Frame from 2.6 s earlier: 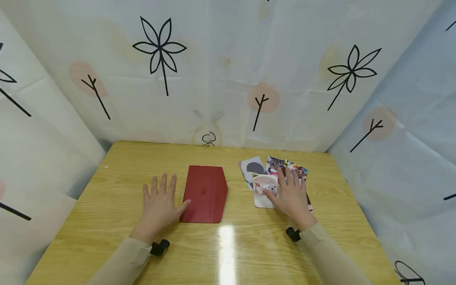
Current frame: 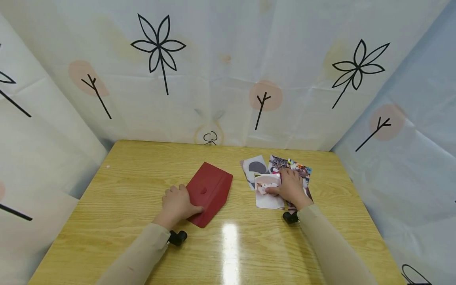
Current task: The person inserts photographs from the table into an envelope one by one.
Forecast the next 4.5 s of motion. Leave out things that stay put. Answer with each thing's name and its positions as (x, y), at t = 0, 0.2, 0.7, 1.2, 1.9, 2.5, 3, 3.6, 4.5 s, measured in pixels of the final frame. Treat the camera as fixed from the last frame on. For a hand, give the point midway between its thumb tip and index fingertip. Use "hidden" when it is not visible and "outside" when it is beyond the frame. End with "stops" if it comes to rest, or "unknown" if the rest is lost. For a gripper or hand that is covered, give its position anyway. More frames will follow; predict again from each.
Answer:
red envelope: (207, 193) (208, 194) (205, 188) (201, 185) (206, 186) (207, 187) (210, 189) (214, 187) (217, 184)
pale pink photo of plush toys: (269, 191) (270, 191) (268, 192) (258, 178) (255, 174) (252, 175) (250, 177) (246, 182) (231, 184)
left hand: (192, 203) (192, 203) (187, 198) (183, 197) (187, 197) (189, 199) (192, 198) (197, 198) (200, 196)
right hand: (272, 181) (273, 180) (275, 174) (273, 165) (270, 163) (268, 163) (267, 165) (260, 170) (245, 171)

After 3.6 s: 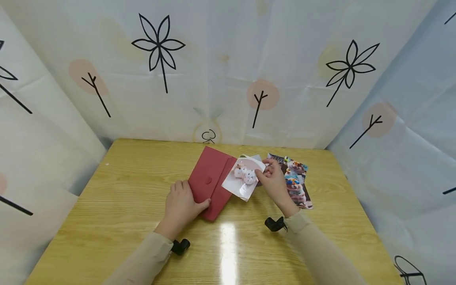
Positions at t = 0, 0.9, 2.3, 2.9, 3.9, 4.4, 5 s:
red envelope: (212, 183) (215, 181) (222, 184) (219, 183) (212, 185) stops
pale pink photo of plush toys: (244, 177) (230, 180) (229, 184) (225, 184) (218, 184) stops
left hand: (196, 194) (199, 192) (206, 194) (203, 194) (195, 196) stops
right hand: (258, 166) (242, 168) (237, 170) (237, 168) (283, 175) (294, 178) (299, 181)

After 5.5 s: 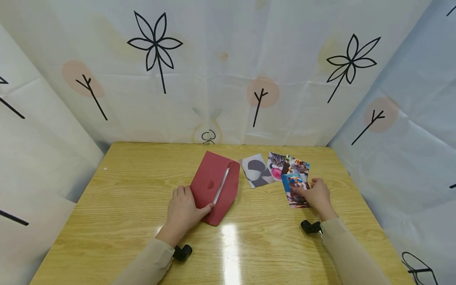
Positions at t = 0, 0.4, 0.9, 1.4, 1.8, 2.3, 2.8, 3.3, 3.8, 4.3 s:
blue photo of hamster in sunglasses: (298, 191) (298, 191) (298, 191) (297, 191) (297, 192) (287, 177) (273, 172) (259, 173) (255, 171) (245, 174)
right hand: (304, 185) (303, 187) (303, 188) (303, 189) (307, 186) (300, 174) (286, 168) (272, 170) (268, 169) (260, 173)

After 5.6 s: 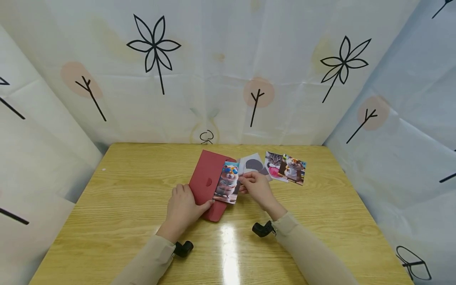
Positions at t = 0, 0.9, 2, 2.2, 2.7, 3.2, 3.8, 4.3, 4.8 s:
blue photo of hamster in sunglasses: (227, 182) (224, 182) (219, 183) stops
right hand: (239, 179) (229, 177) (229, 176) (240, 173) (275, 164) (297, 162) (302, 172) stops

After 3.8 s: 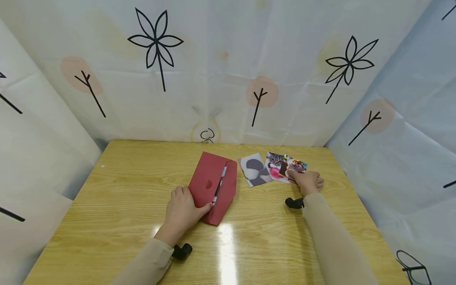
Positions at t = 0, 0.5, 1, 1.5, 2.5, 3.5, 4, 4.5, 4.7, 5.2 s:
photo of hamster in lilac hoodie: (294, 169) (294, 169) (296, 170) (295, 170) (301, 170) (275, 168) (269, 168) (262, 167) (259, 166) (256, 163)
right hand: (303, 173) (303, 174) (304, 174) (304, 175) (309, 174) (284, 172) (279, 172) (274, 170) (271, 170) (267, 168)

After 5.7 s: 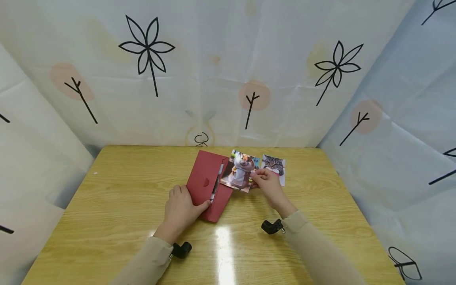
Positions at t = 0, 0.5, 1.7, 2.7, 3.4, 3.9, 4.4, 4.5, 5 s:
photo of hamster in lilac hoodie: (240, 171) (234, 176) (225, 181) (222, 184) (219, 184) stops
right hand: (251, 175) (247, 178) (234, 179) (224, 180) (244, 173) (270, 166) (278, 166) (279, 167) (279, 172)

